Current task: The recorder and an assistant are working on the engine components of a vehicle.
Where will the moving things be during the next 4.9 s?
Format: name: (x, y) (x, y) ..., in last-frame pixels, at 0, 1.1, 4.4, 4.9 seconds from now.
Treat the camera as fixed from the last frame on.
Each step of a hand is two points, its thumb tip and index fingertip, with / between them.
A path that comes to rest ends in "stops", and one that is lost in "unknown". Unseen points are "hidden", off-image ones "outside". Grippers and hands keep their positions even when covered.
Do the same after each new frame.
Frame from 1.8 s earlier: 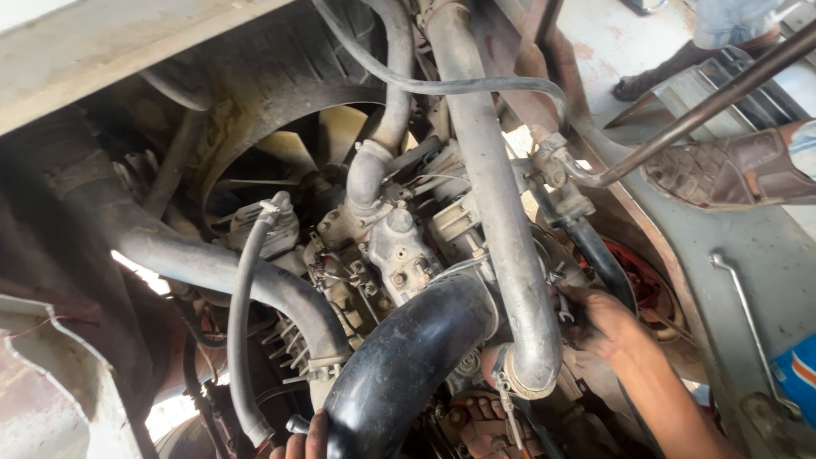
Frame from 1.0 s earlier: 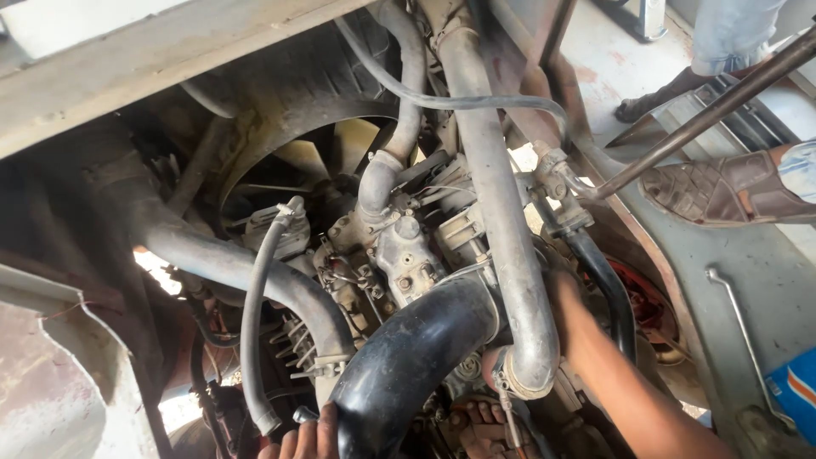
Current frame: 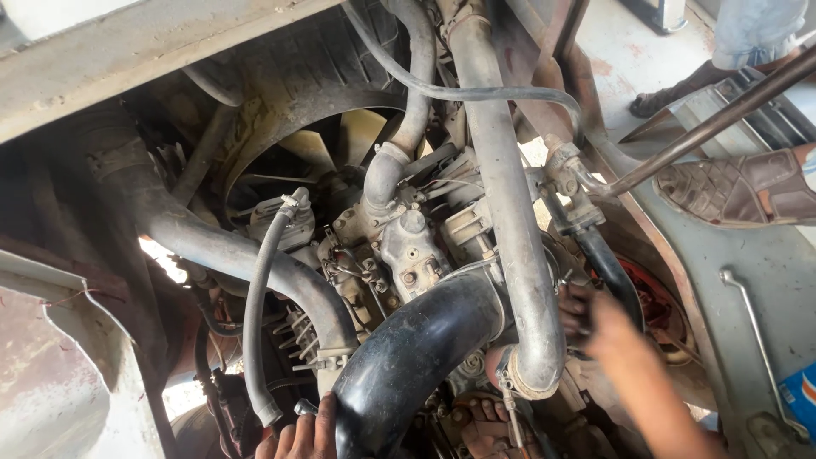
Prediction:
small metal combination wrench: (569, 301) (588, 310) (583, 300) (588, 300)
right hand: (570, 285)/(559, 291) (574, 287)/(560, 300) (587, 289)/(571, 300) (588, 286)/(574, 300)

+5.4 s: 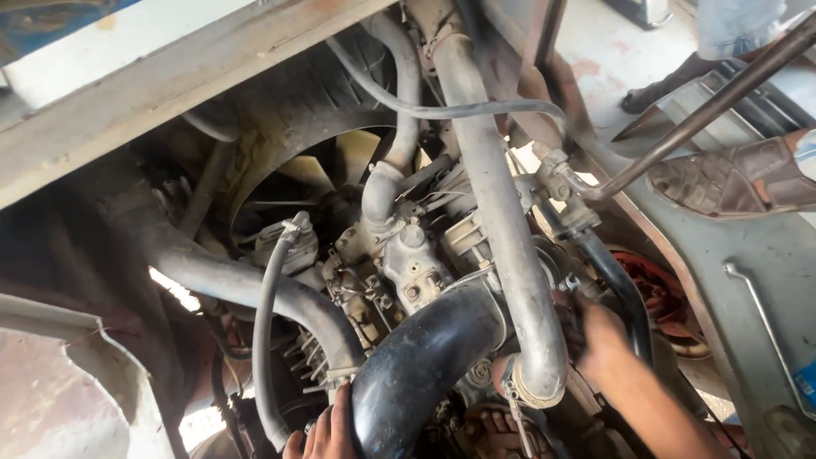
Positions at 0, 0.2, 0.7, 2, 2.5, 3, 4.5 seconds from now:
small metal combination wrench: (571, 288) (577, 311) (567, 302) (572, 301) hidden hidden hidden
right hand: (576, 300)/(557, 303) (581, 302)/(559, 305) (571, 290)/(551, 301) (573, 297)/(559, 303) (547, 283)/(523, 287) (555, 288)/(532, 298) (558, 287)/(544, 294)

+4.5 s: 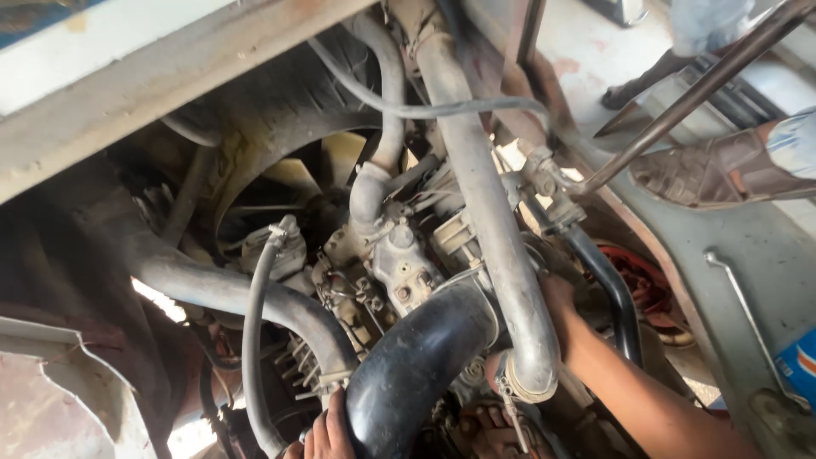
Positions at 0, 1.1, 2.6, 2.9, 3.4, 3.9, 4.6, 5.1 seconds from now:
right hand: (552, 288)/(538, 295) (543, 283)/(525, 291) (579, 297)/(559, 302) (583, 290)/(563, 294) (585, 286)/(566, 299) (575, 285)/(559, 298) (559, 288)/(539, 293) (564, 299)/(549, 303)

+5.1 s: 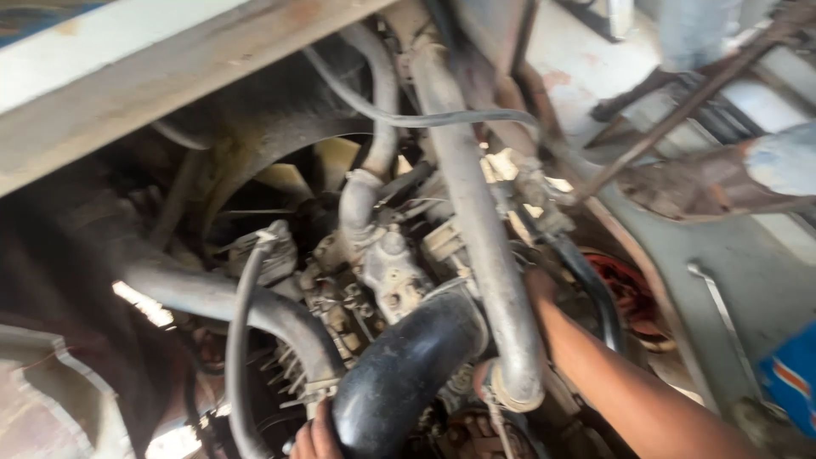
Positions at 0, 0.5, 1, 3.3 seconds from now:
small metal combination wrench: hidden (562, 303) (563, 321) (584, 323)
left hand: (343, 419)/(327, 400) (338, 420)/(331, 397) (325, 436)/(318, 406) unknown
right hand: (552, 311)/(538, 315) (563, 315)/(554, 316) (558, 308)/(540, 312) (593, 352)/(590, 328)

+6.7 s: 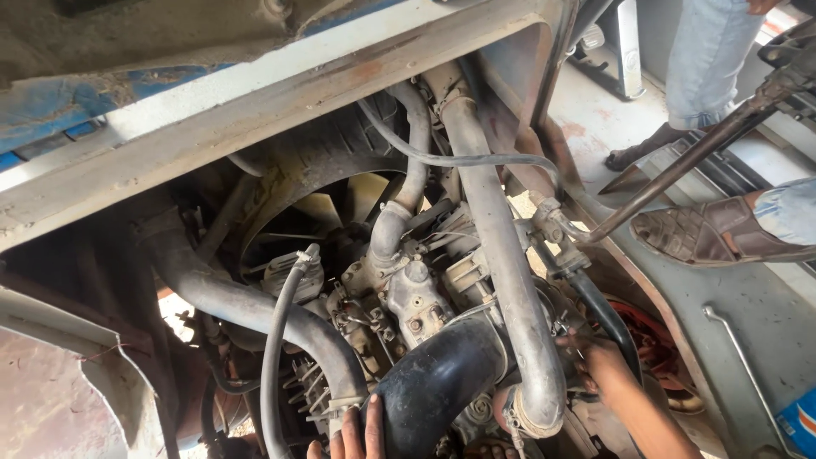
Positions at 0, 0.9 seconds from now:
right hand: (572, 337)/(556, 344) (556, 327)/(537, 327)

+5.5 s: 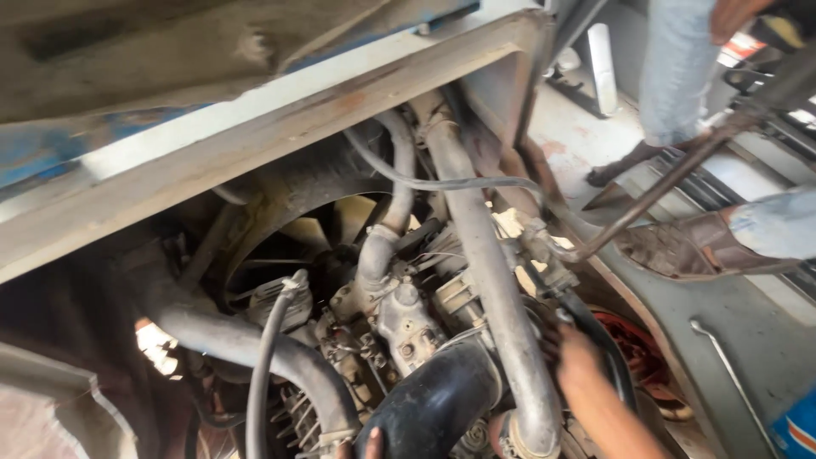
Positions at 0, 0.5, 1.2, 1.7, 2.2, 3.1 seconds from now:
right hand: (560, 320)/(547, 321) (574, 351)/(560, 357) (579, 339)/(562, 342) (575, 346)/(558, 350) (561, 345)/(552, 351) (575, 346)/(558, 351)

